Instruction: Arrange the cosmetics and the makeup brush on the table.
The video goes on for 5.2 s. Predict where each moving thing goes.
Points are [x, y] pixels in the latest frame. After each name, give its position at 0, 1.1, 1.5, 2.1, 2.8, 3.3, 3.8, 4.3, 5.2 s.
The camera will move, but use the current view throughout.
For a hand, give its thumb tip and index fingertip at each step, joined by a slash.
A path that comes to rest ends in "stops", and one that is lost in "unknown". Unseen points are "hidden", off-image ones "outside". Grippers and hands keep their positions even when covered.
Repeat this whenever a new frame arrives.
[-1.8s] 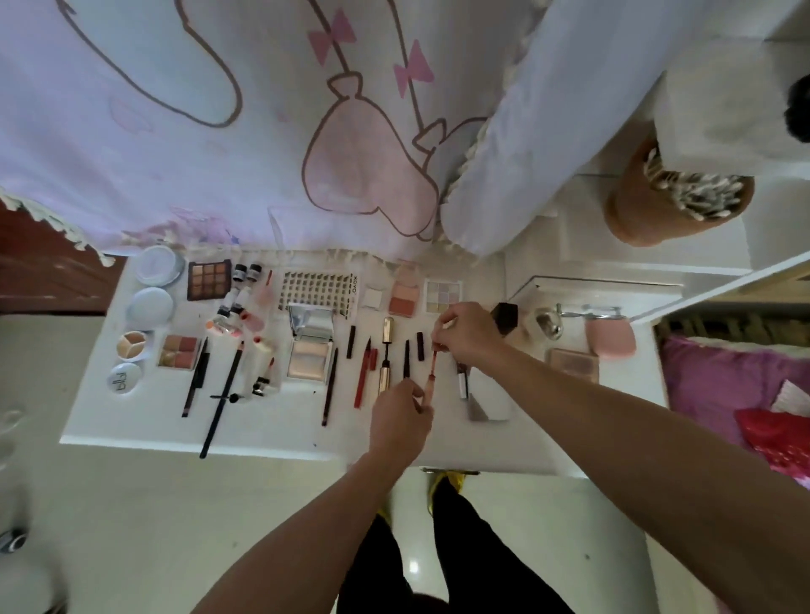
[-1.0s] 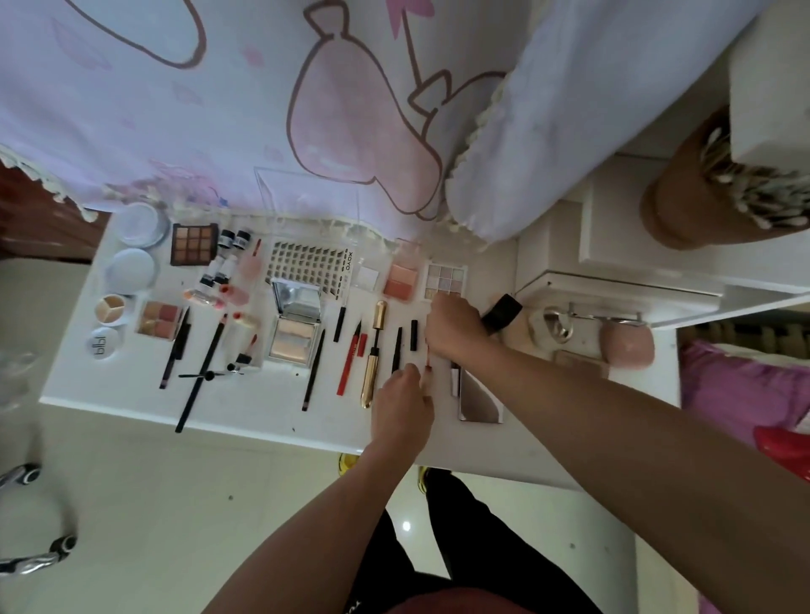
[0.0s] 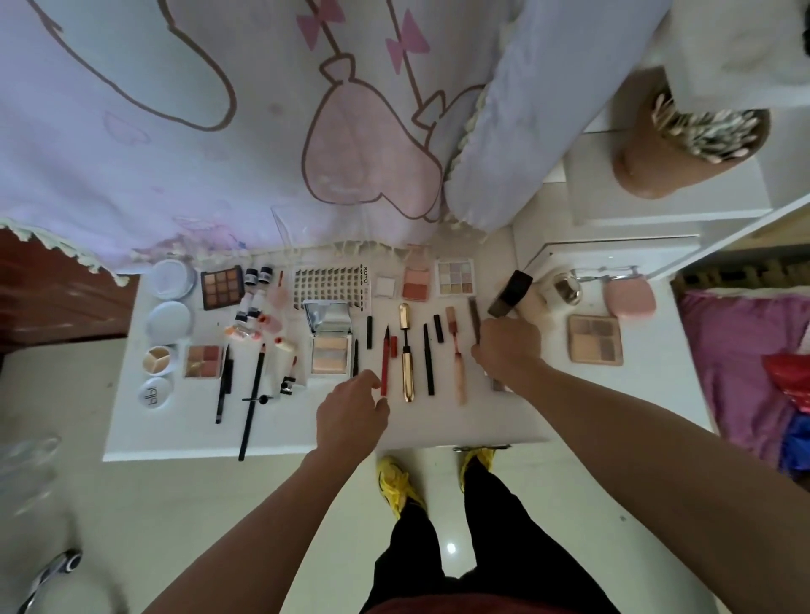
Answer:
brown lip gloss tube: [475, 319] [472, 318] [465, 304] [459, 322] [449, 327] [448, 328] [447, 326] [466, 347] [473, 364]
white-capped lip gloss wand: hidden [518, 306] [500, 292] [499, 314] [493, 319] [486, 322] [515, 310] [517, 281] [466, 305]
left hand: [382, 392]/[378, 378] [452, 329]/[455, 340] [443, 298]/[437, 342] [439, 320]/[432, 352] [426, 327]/[420, 359] [427, 329]/[420, 359] [421, 327]/[418, 358] [452, 371]/[456, 383] [478, 384]/[467, 374]
right hand: [482, 340]/[491, 348] [524, 284]/[512, 316] [505, 288]/[490, 287] [507, 305]/[508, 322] [487, 298]/[489, 329] [490, 320]/[487, 320] [515, 320]/[509, 303] [510, 289]/[508, 268] [468, 304]/[462, 295]

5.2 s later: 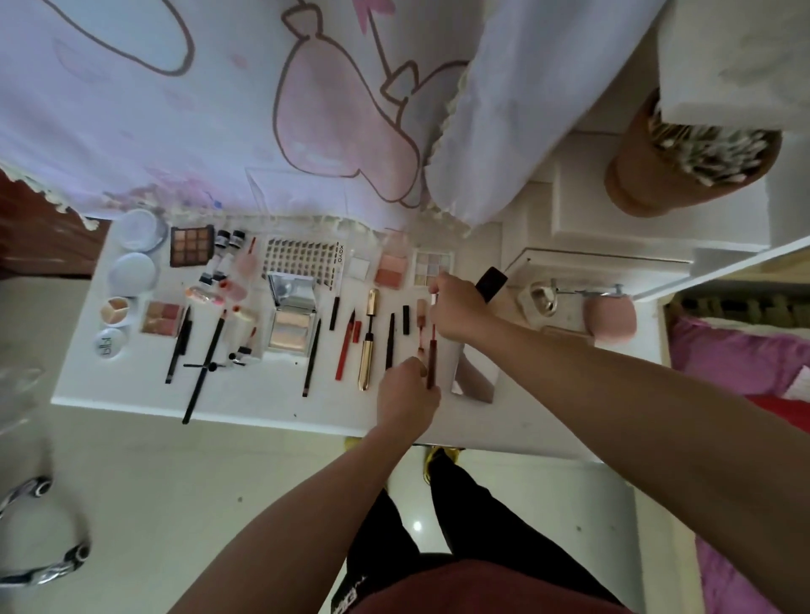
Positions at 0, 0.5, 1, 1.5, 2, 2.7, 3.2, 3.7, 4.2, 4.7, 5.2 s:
white-capped lip gloss wand: [434, 301] [432, 311] [430, 319] stops
glass foundation bottle: [470, 313] [470, 313] [470, 313] [470, 313] [449, 299] [400, 343] [405, 337] [397, 339] [396, 315] [409, 310] [371, 317]
black square foundation cap: [491, 284] [491, 284] [491, 284] [491, 284] [501, 269] [469, 327] [458, 316] [451, 319] [454, 289] [451, 284] [534, 205]
left hand: [434, 384]/[426, 372] [431, 380]/[429, 374] [418, 389]/[416, 382] [384, 375]/[382, 361] [418, 344]/[404, 286] [407, 368]/[403, 340] [417, 362]/[407, 339] [408, 385]/[398, 355] [413, 354]/[400, 331] [404, 351]/[400, 335] [363, 360]/[354, 356]
right hand: [437, 300]/[433, 291] [442, 317]/[436, 307] [446, 324]/[437, 306] [477, 298]/[488, 261] [478, 282]/[487, 273] [435, 321]/[436, 331] [458, 271]/[471, 329] [469, 275]/[477, 315] [443, 248]/[467, 290] [464, 235]/[469, 275] [570, 139]/[588, 200]

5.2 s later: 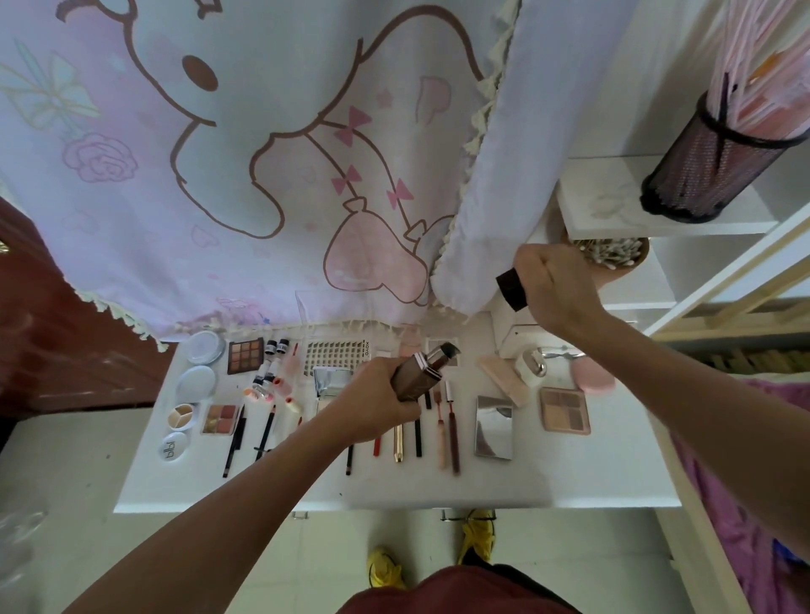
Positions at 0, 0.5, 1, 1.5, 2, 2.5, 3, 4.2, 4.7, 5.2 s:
glass foundation bottle: [419, 373] [420, 364] [450, 361] [482, 331] stops
black square foundation cap: [513, 289] [513, 327] [517, 387] [498, 393] [494, 387] [473, 366] stops
mirrored powder compact: [494, 428] [494, 428] [494, 428] [494, 428] [494, 428] [494, 428] [495, 424] [493, 365] [459, 426] [431, 394]
left hand: [415, 408]/[412, 400] [436, 378]/[429, 381] [456, 379]/[449, 364] [488, 344]/[479, 332] [472, 346]/[470, 323] [412, 380]/[413, 364] [434, 420]/[434, 405] [478, 385]/[474, 351] [426, 411]/[428, 421] [417, 408]/[404, 405]
right hand: [524, 253]/[541, 282] [506, 298]/[490, 325] [515, 385]/[506, 386] [497, 404]/[497, 386] [493, 394]/[496, 380] [481, 373]/[474, 356] [487, 424]/[513, 407] [515, 398]/[497, 351] [478, 389]/[465, 381] [473, 407]/[463, 406]

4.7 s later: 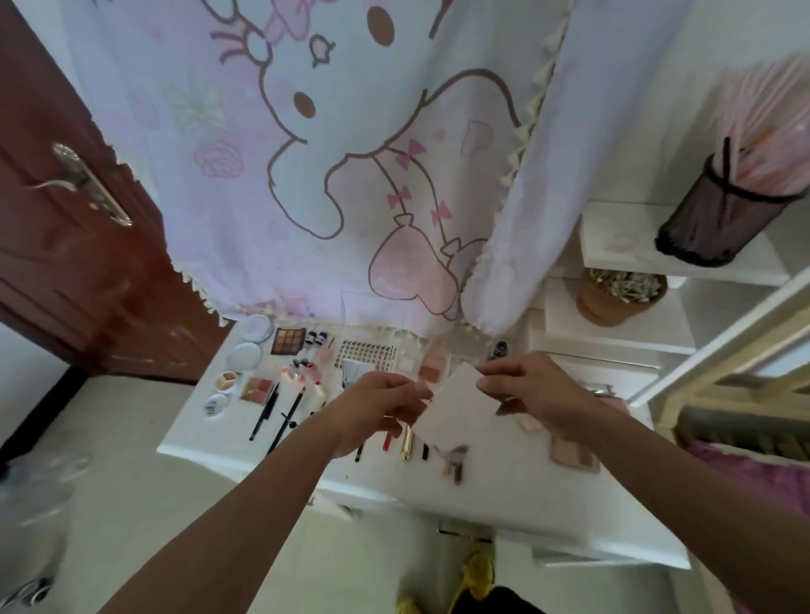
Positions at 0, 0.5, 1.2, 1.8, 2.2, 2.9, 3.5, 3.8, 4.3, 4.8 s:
mirrored powder compact: [456, 410] [436, 376] [504, 364] [499, 363] [497, 371] [514, 389] [522, 376] [526, 421] [513, 461] [500, 458]
left hand: [428, 391]/[430, 404] [422, 388]/[411, 382] [478, 367]/[472, 345] [490, 373]/[473, 342] [492, 377]/[474, 347] [499, 387]/[482, 354] [484, 405]/[482, 356] [491, 451]/[477, 417] [492, 490]/[473, 473] [482, 485]/[474, 478]
right hand: [479, 383]/[468, 374] [471, 395]/[463, 395] [521, 384]/[508, 362] [508, 373]/[495, 368] [509, 375]/[518, 390] [525, 377]/[505, 379] [551, 343]/[531, 368] [554, 389]/[543, 398] [525, 431]/[521, 440] [511, 431]/[507, 442]

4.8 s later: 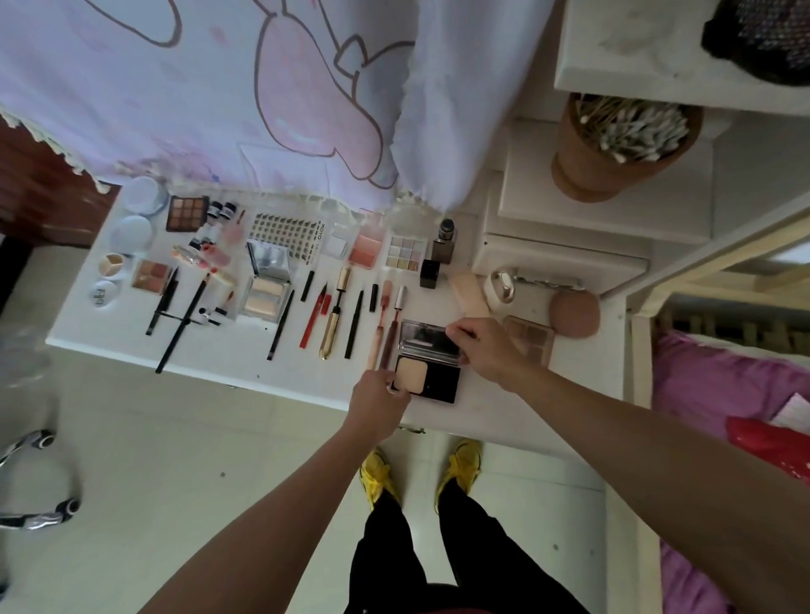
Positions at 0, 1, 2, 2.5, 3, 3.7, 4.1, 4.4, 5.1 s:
flat peach cream tube: [468, 295] [467, 296] [430, 324] [404, 324] [397, 315] [408, 282] [444, 288] [467, 291] [488, 395]
peach tube cap: hidden hidden [474, 312] [450, 314] [458, 320] [536, 326] [541, 342] [557, 339] [556, 408]
left hand: [404, 390]/[399, 380] [380, 368]/[384, 355] [426, 328]/[430, 302] [406, 322]/[403, 300] [398, 319]/[394, 291] [421, 255]/[430, 287] [441, 288]/[438, 274] [465, 292]/[460, 281] [488, 400]/[477, 385]
right hand: [447, 331]/[442, 343] [465, 321]/[486, 334] [466, 333]/[465, 298] [450, 325]/[448, 297] [460, 313]/[450, 294] [527, 313]/[526, 297] [533, 336]/[526, 325] [544, 340]/[543, 331] [545, 415]/[552, 399]

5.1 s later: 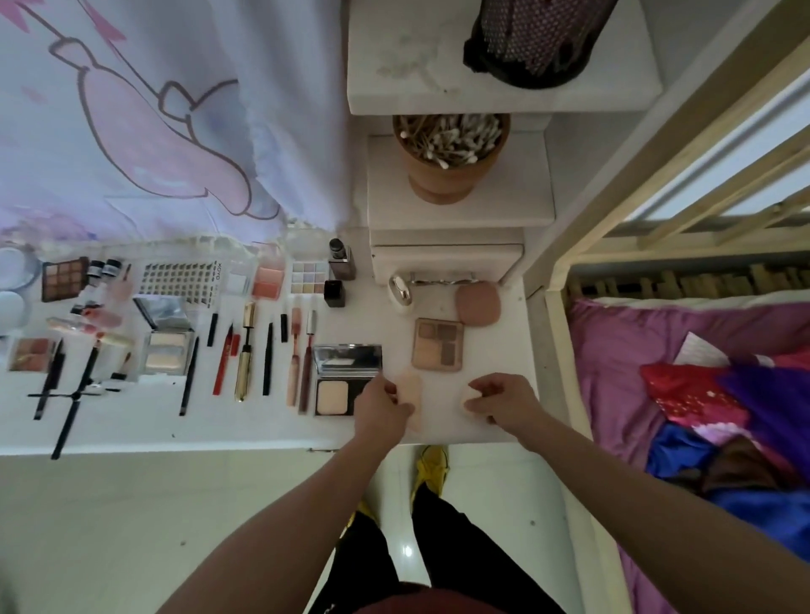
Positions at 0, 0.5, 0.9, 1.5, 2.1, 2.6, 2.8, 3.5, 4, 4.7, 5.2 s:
peach tube cap: [470, 399] [437, 406] stops
white rounded bottle: [400, 296] [400, 296] [400, 296] [380, 303] [359, 327] [344, 336] [351, 337] [349, 337] [346, 332] [323, 302] [320, 298]
white and gold bottle cap: [401, 289] [401, 289] [401, 289] [403, 291] [383, 311] [368, 320] [381, 324] [385, 324] [379, 322] [407, 291] [403, 301]
left hand: [411, 405]/[398, 393] [397, 403]/[390, 399] [375, 394]/[370, 389] [351, 374]/[330, 346] [366, 361]/[342, 313] [358, 373]/[338, 317] [360, 376]/[342, 319] [361, 370]/[341, 310] [360, 369]/[337, 304] [338, 303]/[342, 295] [327, 308]/[313, 291]
right hand: [466, 407]/[470, 390] [435, 410]/[435, 392] [441, 331]/[451, 322] [387, 291]/[393, 296] [365, 315]/[372, 329] [361, 315]/[367, 325] [372, 328]/[375, 329] [370, 312]/[367, 311] [368, 313]/[366, 305] [410, 292]/[386, 272] [404, 303]/[394, 293]

